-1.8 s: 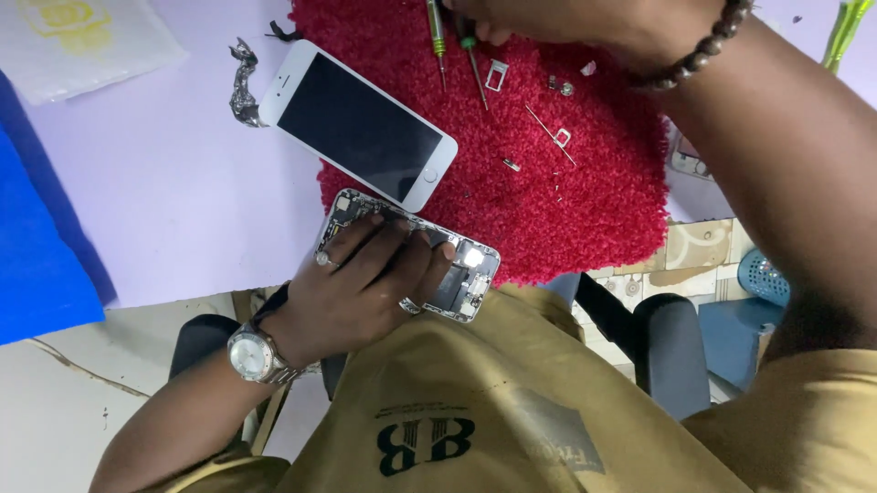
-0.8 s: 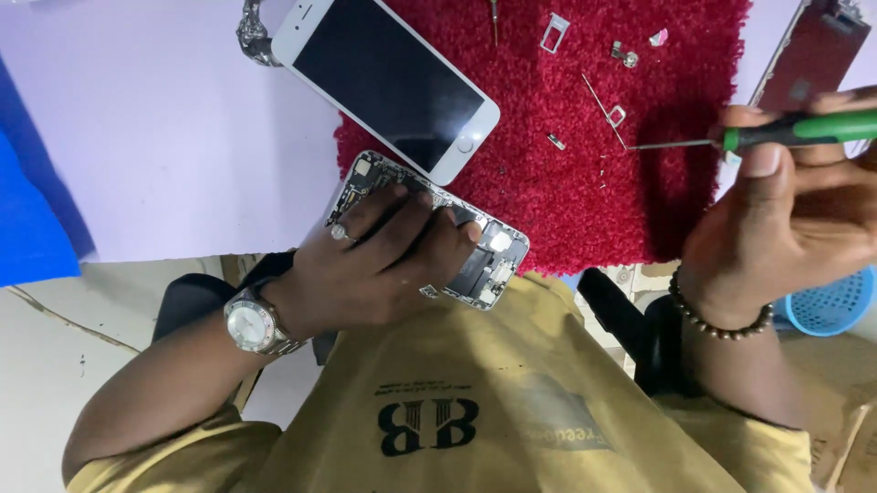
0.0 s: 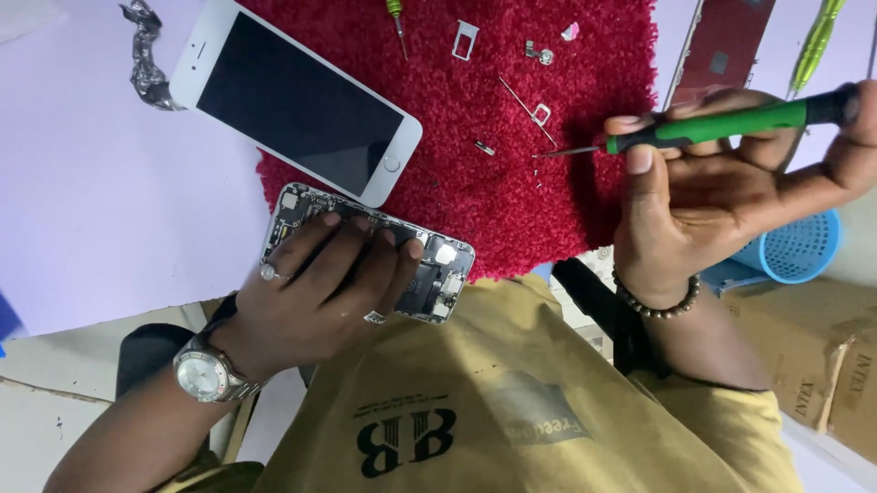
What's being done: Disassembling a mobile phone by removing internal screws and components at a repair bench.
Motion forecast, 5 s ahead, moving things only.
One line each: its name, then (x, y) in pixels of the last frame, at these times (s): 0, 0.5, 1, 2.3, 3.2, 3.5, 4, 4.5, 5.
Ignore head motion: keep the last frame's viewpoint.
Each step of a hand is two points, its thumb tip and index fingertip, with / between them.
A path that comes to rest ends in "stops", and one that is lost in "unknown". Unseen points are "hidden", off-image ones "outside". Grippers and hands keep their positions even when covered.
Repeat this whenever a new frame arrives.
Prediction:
green and black screwdriver: (713, 127) (710, 125) (652, 178) (552, 188) (498, 265) (435, 264) (410, 266) (428, 265) (444, 261)
opened phone chassis: (370, 253) (370, 254) (366, 254) (361, 253) stops
left hand: (402, 262)/(413, 242) (394, 264)/(416, 242) (405, 275)/(406, 250) (394, 260)/(398, 245) (388, 265)/(400, 246) (385, 285)/(404, 245) (379, 276)/(405, 245) (383, 277)/(404, 245) (379, 286)/(406, 246)
right hand: (665, 136)/(852, 139) (665, 142)/(852, 139) (599, 184)/(767, 183) (507, 196)/(665, 158) (505, 287)/(500, 223) (442, 322)/(424, 245) (434, 293)/(411, 235) (426, 300)/(434, 252) (420, 310)/(472, 259)

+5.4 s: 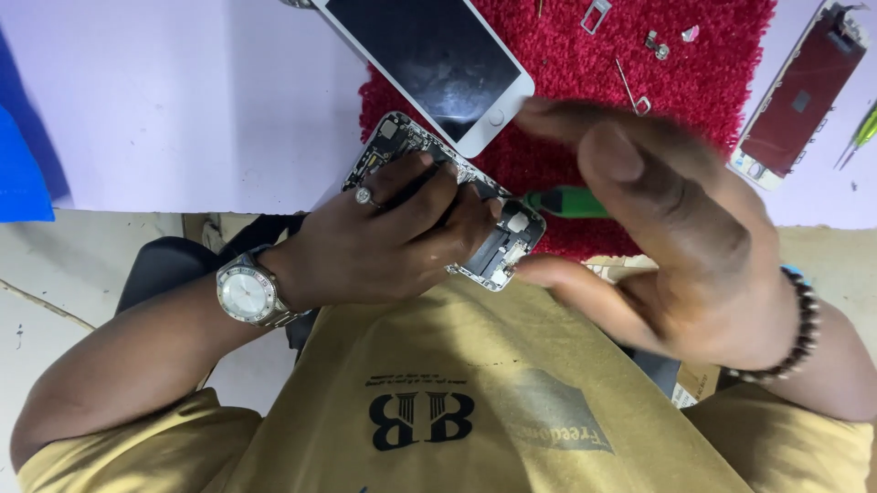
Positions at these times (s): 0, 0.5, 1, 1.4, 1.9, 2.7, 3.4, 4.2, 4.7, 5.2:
green and black screwdriver: (575, 203) (641, 200) (694, 187) (684, 152) (807, 84) outside (850, 157) outside (777, 71) (756, 61)
left hand: (460, 226)/(491, 201) (472, 221)/(491, 200) (472, 223)/(492, 203) (474, 222)/(493, 204) (477, 222)/(494, 200) (485, 216)/(500, 199) (476, 220)/(501, 200) stops
right hand: (549, 257)/(607, 125) (597, 218)/(656, 96) (672, 199)/(776, 68) (668, 159)/(741, 59) outside/(830, 64) outside (803, 129)/outside (770, 116)/outside (669, 77)/outside (661, 62)/outside

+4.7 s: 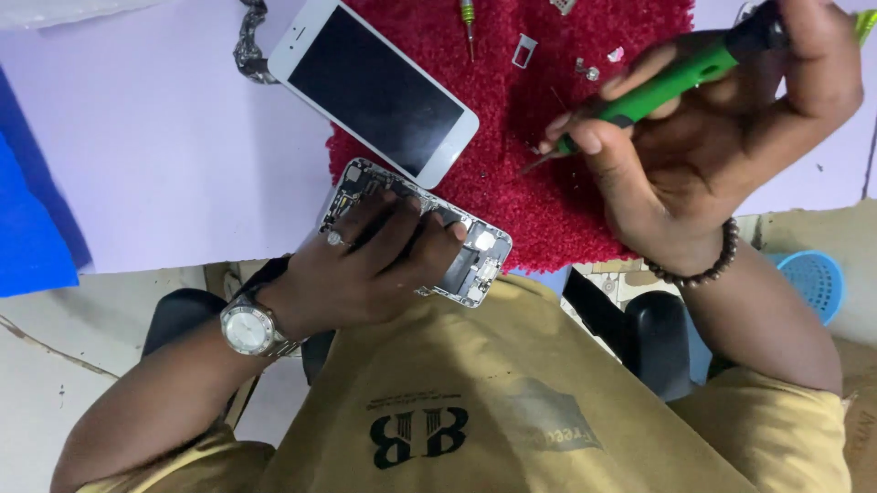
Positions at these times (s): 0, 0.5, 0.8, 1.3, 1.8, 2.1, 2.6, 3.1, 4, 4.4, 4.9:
green and black screwdriver: (658, 92) (646, 84) (630, 63) (618, 61) (617, 63) (624, 61) (619, 152) (606, 171) (590, 175) (597, 182) (573, 189)
left hand: (440, 253)/(457, 228) (446, 250)/(458, 225) (443, 250)/(458, 227) (445, 246)/(459, 226) (445, 244)/(458, 225) (442, 248)/(457, 225) (474, 245)/(449, 233) (471, 235)/(450, 222) (473, 237)/(454, 220) (492, 321)/(459, 233) (494, 311)/(459, 233)
right hand: (582, 104)/(784, 11) (576, 92)/(768, 14) (563, 74)/outside (557, 74)/outside (553, 80)/outside (555, 83)/outside (553, 157)/(722, 84) (550, 179)/(720, 111) (539, 181)/(711, 108) (550, 184)/(717, 144) (530, 190)/(662, 151)

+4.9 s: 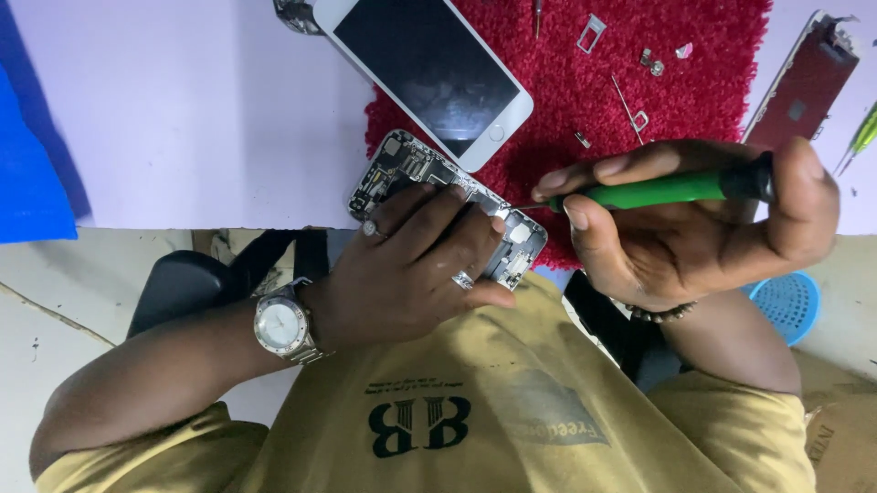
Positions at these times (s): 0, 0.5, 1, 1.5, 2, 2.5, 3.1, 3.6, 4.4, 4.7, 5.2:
green and black screwdriver: (651, 192) (636, 221) (637, 218) (559, 219) (538, 227) (578, 180) (730, 120) (678, 167) (649, 193) (643, 194) (705, 167)
left hand: (523, 309)/(498, 223) (506, 344)/(494, 223) (505, 323)/(490, 223) (487, 237)/(489, 223) (489, 240)/(487, 225) (457, 261)/(491, 224) (465, 235)/(482, 222) (479, 247)/(488, 222) (484, 237)/(482, 222) (485, 240)/(483, 221) (465, 234)/(486, 217)
right hand: (585, 186)/(796, 161) (570, 205)/(742, 177) (616, 218)/(624, 183) (547, 255)/(590, 208) (522, 243)/(549, 192) (535, 210)/(583, 122) (669, 138)/(848, 86) (638, 168)/(829, 130) (595, 205)/(772, 130) (593, 207)/(769, 137) (650, 168)/(665, 135)

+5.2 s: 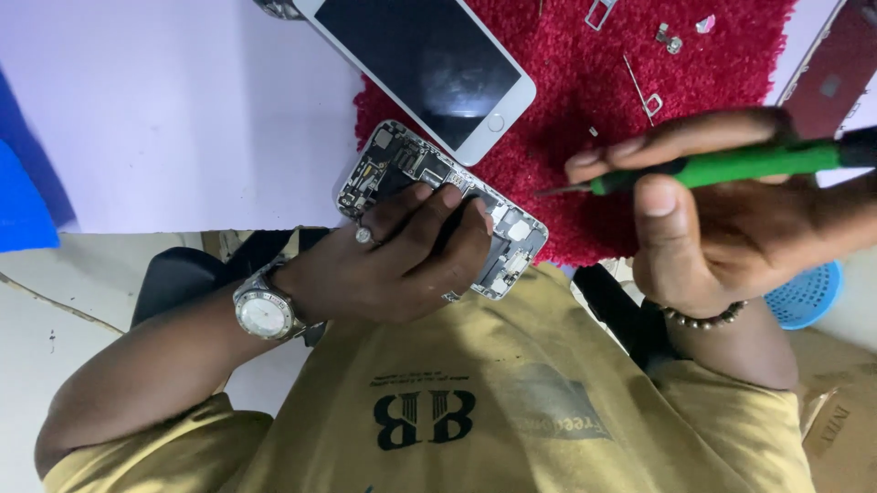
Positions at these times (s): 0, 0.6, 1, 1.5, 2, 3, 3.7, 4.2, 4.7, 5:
green and black screwdriver: (719, 168) (764, 100) (736, 201) outside (855, 51) outside (795, 55) outside (818, 76) (711, 138)
left hand: (461, 232)/(483, 215) (475, 241)/(488, 215) (474, 242)/(486, 219) (477, 246)/(490, 224) (478, 236)/(478, 212) (467, 241)/(480, 223) (468, 247)/(481, 221) (476, 244)/(477, 218) (459, 254)/(480, 228) (455, 257)/(479, 228)
right hand: (657, 168)/(675, 132) (678, 112)/outside (655, 187)/(825, 212) outside/(866, 70) (857, 44)/outside outside (735, 57)/(758, 44) (693, 14)/(725, 17) (730, 72)/(783, 85) (660, 154)/(684, 124)

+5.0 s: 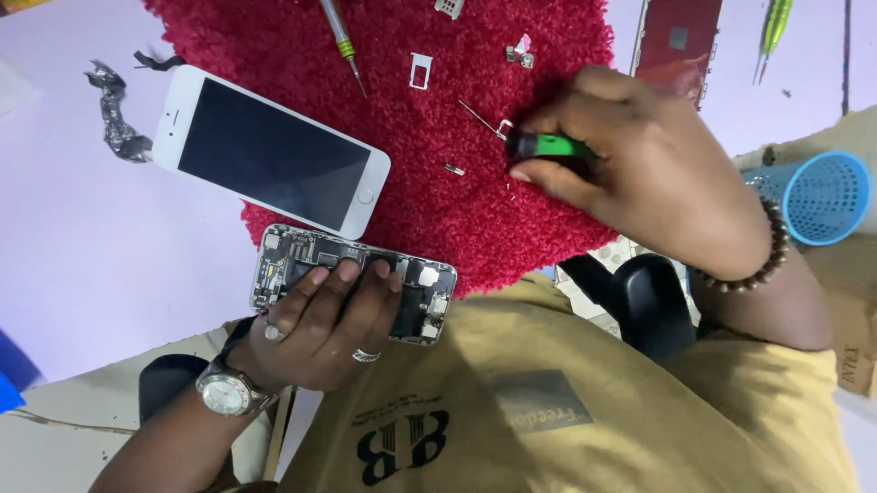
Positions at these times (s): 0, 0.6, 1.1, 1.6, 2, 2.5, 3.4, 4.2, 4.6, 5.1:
green and black screwdriver: (559, 145) (591, 160) (543, 104) (591, 62) (572, 66) (562, 67) (543, 189) (469, 206) (465, 219) (466, 349)
left hand: (383, 312)/(397, 280) (390, 309)/(392, 276) (393, 301)/(396, 279) (396, 292)/(393, 271) (394, 302)/(395, 274) (394, 295)/(394, 272) (390, 292)/(384, 272) (364, 287)/(387, 272) (367, 296)/(388, 273) (378, 288)/(391, 281)
right hand: (519, 173)/(534, 139) (527, 138)/(517, 135) (518, 84)/(491, 67) (530, 98)/(725, 29) (498, 98)/outside (495, 96)/(658, 5) (499, 215)/(628, 155) (438, 219)/(507, 158) (438, 228)/(510, 191) (426, 366)/(415, 343)

